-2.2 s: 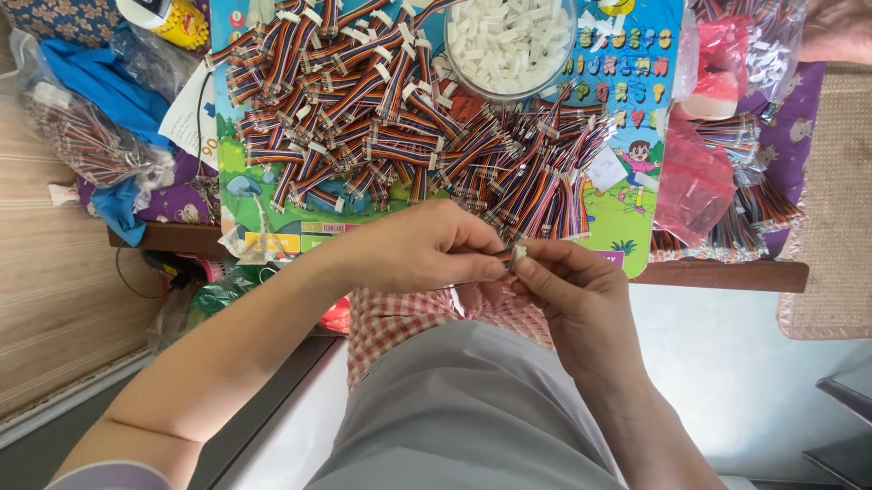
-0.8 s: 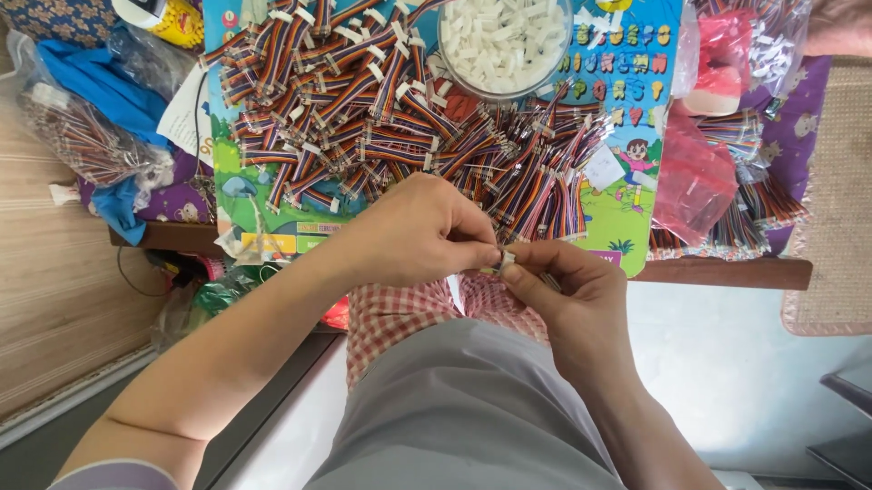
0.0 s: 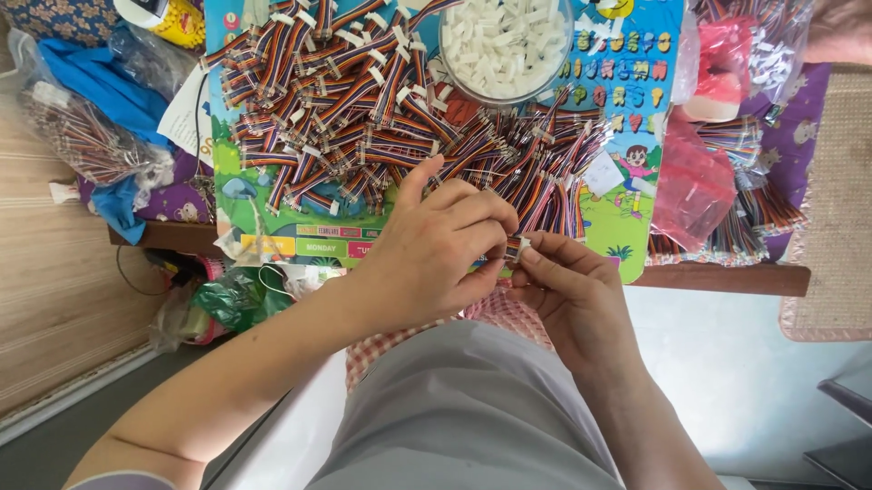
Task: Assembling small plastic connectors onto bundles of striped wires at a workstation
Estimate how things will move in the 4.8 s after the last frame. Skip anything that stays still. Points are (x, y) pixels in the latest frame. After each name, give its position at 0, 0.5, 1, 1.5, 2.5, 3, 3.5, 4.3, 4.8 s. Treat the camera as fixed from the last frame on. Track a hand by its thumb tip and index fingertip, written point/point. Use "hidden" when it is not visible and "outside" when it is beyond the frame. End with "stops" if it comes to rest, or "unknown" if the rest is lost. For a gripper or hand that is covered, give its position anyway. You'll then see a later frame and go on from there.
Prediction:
striped ribbon wire bundle: (507, 250) (506, 253) (505, 252) (498, 251) (426, 179) (398, 150) stops
small white plastic connector: (523, 246) (521, 252) (523, 251) (512, 250) (454, 183) (431, 155) stops
striped ribbon wire bundle: hidden hidden hidden hidden hidden (514, 193) (509, 200) (507, 281) (507, 284)
left hand: (502, 256)/(494, 252) (500, 255)/(495, 252) (496, 257)/(493, 255) (494, 254)/(494, 254) (463, 176)/(454, 180) (523, 228)/(528, 222) (531, 194)/(543, 198) (548, 273)/(550, 285) (550, 278)/(550, 287)
right hand: (524, 257)/(521, 242) (525, 261)/(519, 247) (527, 260)/(519, 247) (515, 259)/(513, 246) (488, 242)/(479, 233) (509, 240)/(499, 245) (516, 254)/(511, 266) (549, 218)/(535, 226) (552, 219)/(549, 250)

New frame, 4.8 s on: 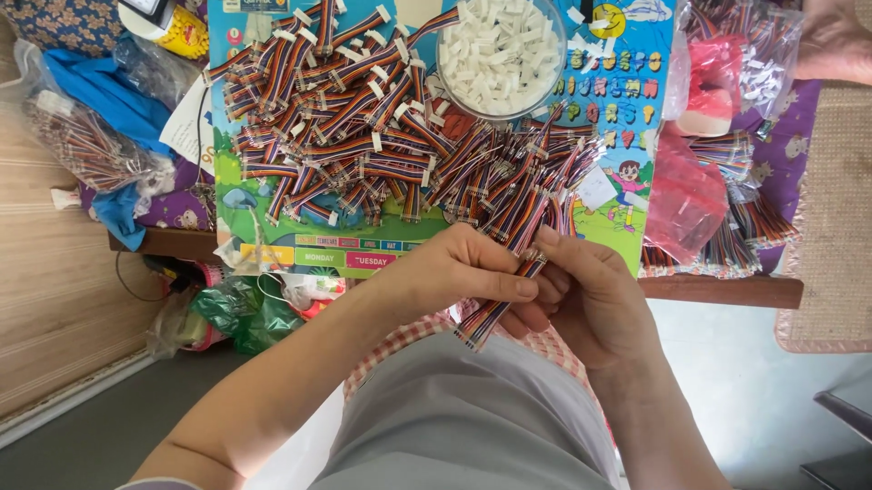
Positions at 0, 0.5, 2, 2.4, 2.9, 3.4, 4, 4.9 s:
striped ribbon wire bundle: (499, 299) (491, 306) (479, 303) (478, 308) (478, 313) (470, 305) (467, 305) (478, 269)
left hand: (539, 296)/(539, 305) (527, 304)/(532, 314) (519, 303)/(522, 316) (511, 309)/(517, 318) (516, 314)/(521, 322) (507, 301)/(512, 310) (516, 288)/(515, 306) (494, 267)/(504, 271)
right hand: (543, 236)/(540, 266) (535, 241)/(542, 282) (538, 257)/(539, 288) (530, 270)/(518, 272) (522, 257)/(503, 261) (515, 256)/(507, 271) (516, 252)/(506, 268) (527, 273)/(513, 218)

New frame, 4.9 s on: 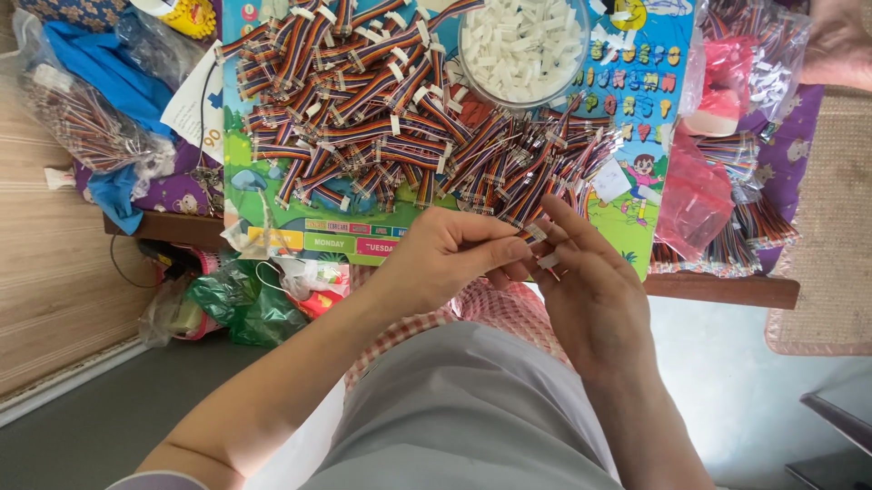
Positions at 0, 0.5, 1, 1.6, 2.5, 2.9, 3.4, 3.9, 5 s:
striped ribbon wire bundle: (507, 249) (490, 286) (467, 295) (463, 286) (496, 277) (501, 270) (508, 259) (513, 253) (524, 232)
small white plastic connector: (535, 233) (530, 280) (528, 279) (525, 278) (521, 275) (524, 267) (524, 260) (530, 249) (540, 230)
left hand: (524, 247)/(533, 252) (516, 292)/(513, 307) (503, 300)/(508, 306) (503, 287)/(509, 294) (498, 284)/(513, 287) (501, 281)/(515, 283) (506, 265)/(517, 278) (515, 260)/(518, 281) (515, 234)/(513, 233)
right hand: (556, 255)/(541, 201) (534, 287)/(517, 252) (543, 290)/(527, 274) (539, 288)/(530, 267) (533, 283)/(523, 266) (534, 275)/(525, 259) (520, 270)/(524, 253) (523, 257)/(527, 243) (542, 240)/(539, 226)

